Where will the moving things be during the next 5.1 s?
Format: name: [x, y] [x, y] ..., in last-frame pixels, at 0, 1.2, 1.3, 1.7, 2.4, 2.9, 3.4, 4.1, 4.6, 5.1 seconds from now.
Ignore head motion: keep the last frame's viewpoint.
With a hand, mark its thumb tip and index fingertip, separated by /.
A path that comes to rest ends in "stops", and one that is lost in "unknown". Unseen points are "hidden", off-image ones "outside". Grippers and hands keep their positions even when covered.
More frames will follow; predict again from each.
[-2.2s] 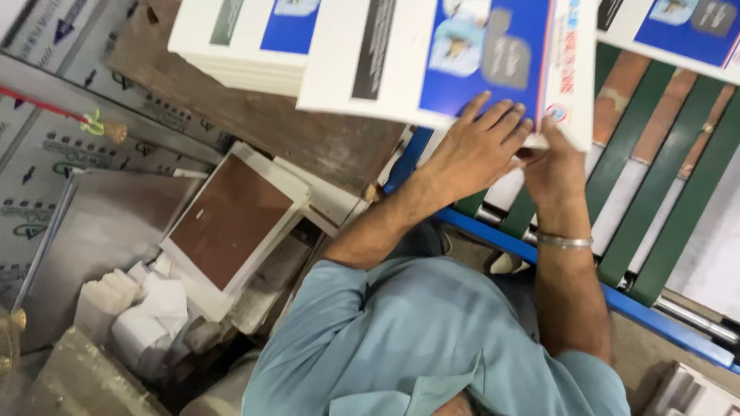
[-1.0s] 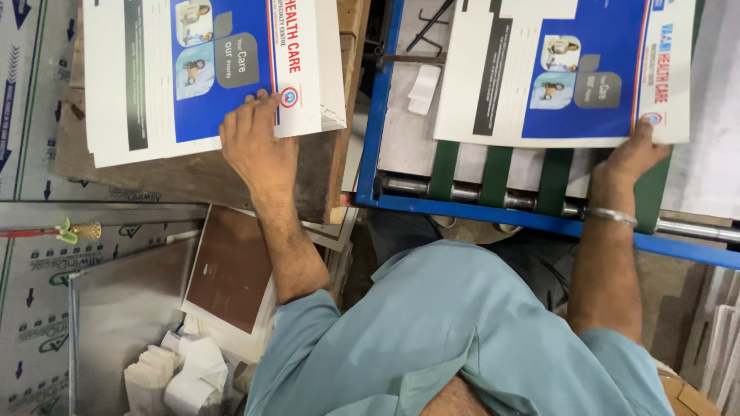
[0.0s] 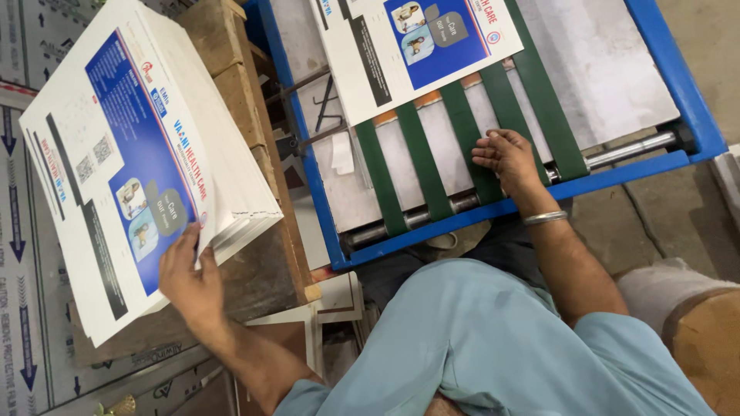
printed health care sheet: [113, 179] [348, 123] [384, 106] [398, 99] [387, 95] [377, 91] [326, 85] [326, 85] hidden hidden
printed health care sheet: hidden [122, 210] [128, 217] [141, 236] [135, 223] [132, 231] [127, 234] [144, 222] [296, 115] [322, 116]
printed health care sheet: hidden hidden hidden hidden hidden hidden hidden [76, 257] [117, 232] [119, 225]
left hand: [211, 247]/[195, 223] [243, 231]/[203, 214] [230, 232]/[195, 216] [226, 224]/[204, 215] [222, 224]/[204, 217] [226, 231]/[201, 220] [223, 244]/[197, 222] [354, 216]/[330, 182] [238, 224]/[200, 210] [226, 226]/[197, 210]
right hand: [492, 134]/[487, 133] [472, 103]/[479, 85] [498, 87]/[507, 70] [535, 118]/[547, 104] [517, 101]/[525, 86] [514, 109]/[516, 105] [474, 133]/[472, 129] [357, 168]/[349, 153] [508, 92]/[514, 74] [528, 138]/[539, 123]

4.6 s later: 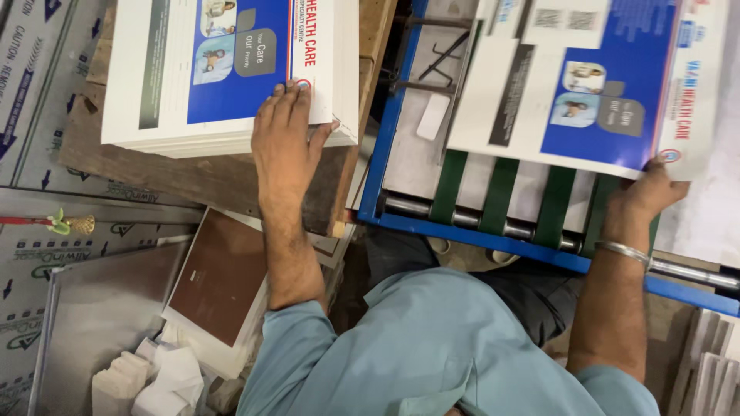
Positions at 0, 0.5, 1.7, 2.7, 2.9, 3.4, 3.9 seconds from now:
printed health care sheet: [584, 69] [575, 82] [692, 64] [692, 64] [692, 64] hidden hidden
printed health care sheet: [220, 60] [226, 54] [231, 10] [399, 64] [484, 87] [597, 89] [568, 117]
printed health care sheet: hidden hidden hidden [243, 47] [243, 47] [236, 75] [244, 65]
left hand: [331, 124]/[305, 87] [321, 120]/[305, 86] [323, 112]/[299, 81] [452, 188]/[442, 138] [368, 144]/[342, 98] [322, 117]/[303, 85] [323, 109]/[301, 85]
right hand: [655, 150]/[674, 136] [632, 203]/[651, 195] [627, 166]/[619, 163] [511, 141]/[510, 120] [594, 142]/[609, 126] [672, 170]/[690, 160] [633, 226]/[647, 217]

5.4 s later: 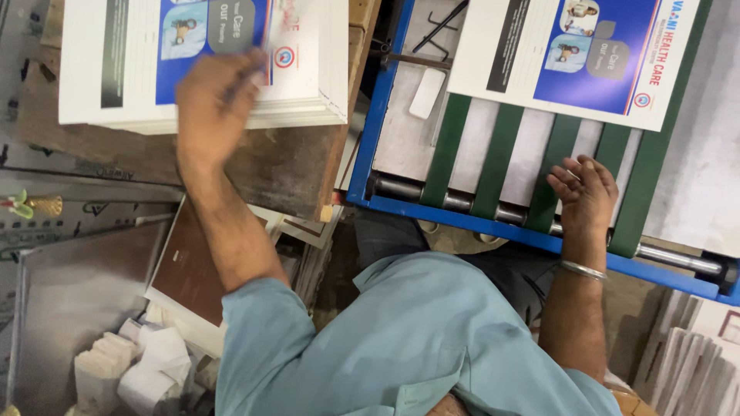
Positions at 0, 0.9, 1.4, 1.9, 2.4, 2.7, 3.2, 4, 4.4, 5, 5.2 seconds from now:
printed health care sheet: [179, 55] [514, 80] [568, 79] [561, 95] [571, 78] [574, 68] [581, 48] [581, 48] hidden hidden hidden
printed health care sheet: hidden [189, 60] [194, 63] [194, 52] [193, 54] [194, 56] [189, 57] [493, 72] [579, 71] [563, 99] [557, 107]
printed health care sheet: hidden hidden hidden hidden hidden hidden hidden [199, 81] [190, 74] [198, 59] [190, 55]
left hand: [260, 83]/[251, 57] [337, 105]/[298, 54] [307, 91]/[288, 58] [306, 86]/[286, 56] [308, 90]/[286, 59] [306, 92]/[282, 59] [277, 92]/[268, 56] [407, 130]/[382, 69] [323, 93]/[294, 46] [309, 75]/[291, 54] [313, 79]/[288, 52]
right hand: [589, 162]/[581, 157] [619, 143]/[635, 123] [646, 174]/[660, 166] [625, 206]/[641, 191] [636, 165]/[650, 149] [625, 150]/[624, 138] [604, 166]/[591, 163] [583, 114]/[597, 86] [662, 154]/[682, 142] [627, 204]/[642, 194] [612, 215]/[629, 204]

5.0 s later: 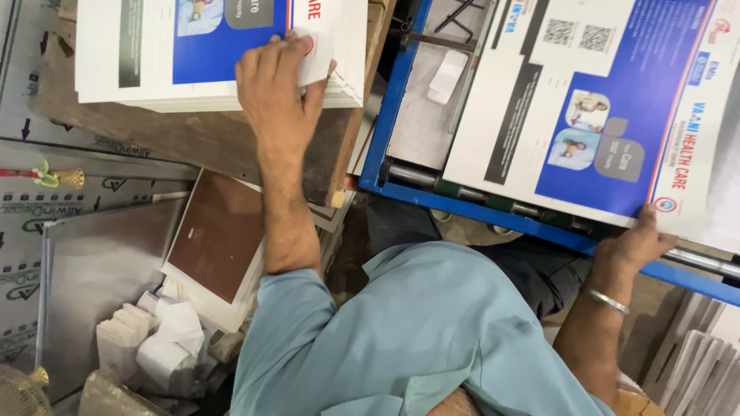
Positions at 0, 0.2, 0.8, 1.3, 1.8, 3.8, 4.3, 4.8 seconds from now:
printed health care sheet: [590, 92] [583, 101] [597, 75] [596, 61] [614, 41] hidden hidden hidden
printed health care sheet: [208, 44] [200, 40] [199, 32] outside outside [583, 93] [598, 79] [605, 55]
left hand: [323, 63]/[304, 40] [327, 68]/[302, 38] [327, 74]/[301, 41] [323, 74]/[287, 45] [254, 60]/[252, 28] unknown
right hand: [650, 206]/[667, 197] [633, 217]/[651, 207] [645, 171]/[663, 159] [646, 158]/[635, 158] [621, 166]/[611, 160] [656, 205]/[676, 204] [670, 172]/[693, 171] [669, 130]/[664, 121]

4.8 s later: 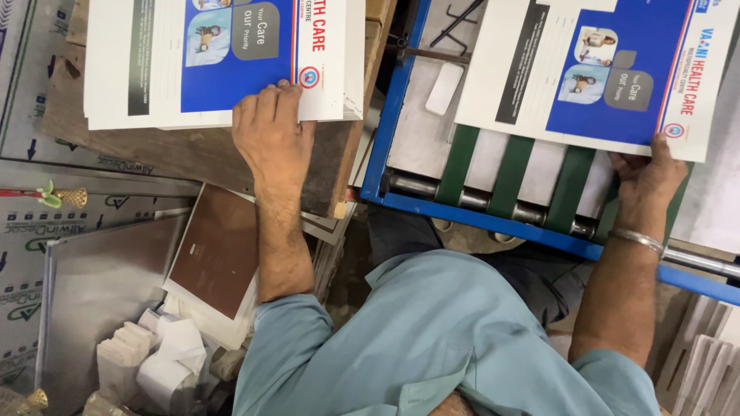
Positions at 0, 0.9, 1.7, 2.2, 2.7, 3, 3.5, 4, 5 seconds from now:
printed health care sheet: [595, 64] [594, 33] hidden hidden hidden hidden hidden hidden hidden
printed health care sheet: [217, 58] [321, 75] [589, 68] [575, 87] [581, 85] [596, 73] [618, 53] [618, 53] hidden
printed health care sheet: hidden [116, 81] [204, 79] [203, 62] [208, 48] [211, 40] outside outside [629, 77]
printed health care sheet: hidden hidden hidden hidden hidden hidden hidden outside [211, 42]
left hand: [308, 109]/[296, 86] [407, 131]/[410, 95] [321, 93]/[304, 58] [323, 79]/[297, 53] [330, 92]/[297, 58] [332, 87]/[300, 58] [319, 93]/[297, 63] [277, 70]/[269, 37] [321, 98]/[303, 63]
right hand: [663, 134]/[658, 125] [498, 148]/[485, 122] [679, 168]/[690, 157] [646, 196]/[663, 189] [641, 189]/[658, 181] [650, 158]/[664, 145] [641, 165]/[628, 161] [568, 144]/[557, 130] [693, 164]/[711, 157]

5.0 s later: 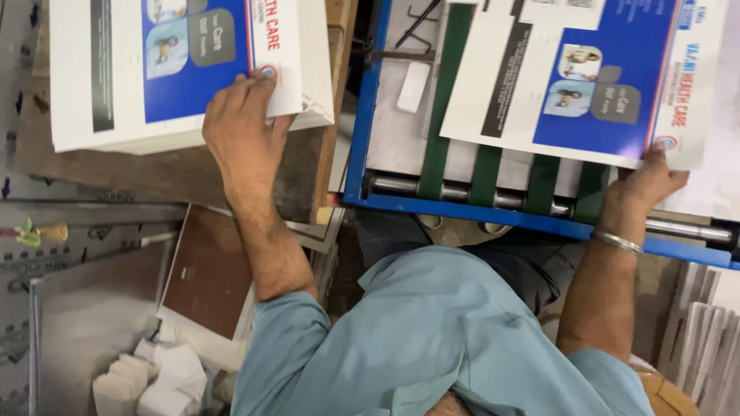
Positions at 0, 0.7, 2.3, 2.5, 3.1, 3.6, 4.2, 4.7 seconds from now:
printed health care sheet: [578, 64] [534, 104] [465, 84] [465, 84] [465, 84] hidden hidden hidden
printed health care sheet: [173, 64] [176, 80] [162, 104] [149, 126] [499, 62] [565, 91] [538, 123] [552, 105]
printed health care sheet: hidden hidden hidden hidden hidden [154, 119] [170, 105] [170, 96]
left hand: [291, 109]/[269, 77] [296, 100]/[274, 72] [265, 110]/[249, 72] [266, 89]/[251, 60] [331, 105]/[285, 52] [291, 95]/[265, 77] [281, 119]/[252, 85] [278, 120]/[252, 87]
right hand: [656, 139]/[672, 132] [614, 205]/[626, 193] [590, 150]/[580, 147] [532, 131]/[518, 120] [596, 113]/[607, 85] [650, 152]/[668, 139] [617, 205]/[626, 191] [628, 152]/[638, 136]

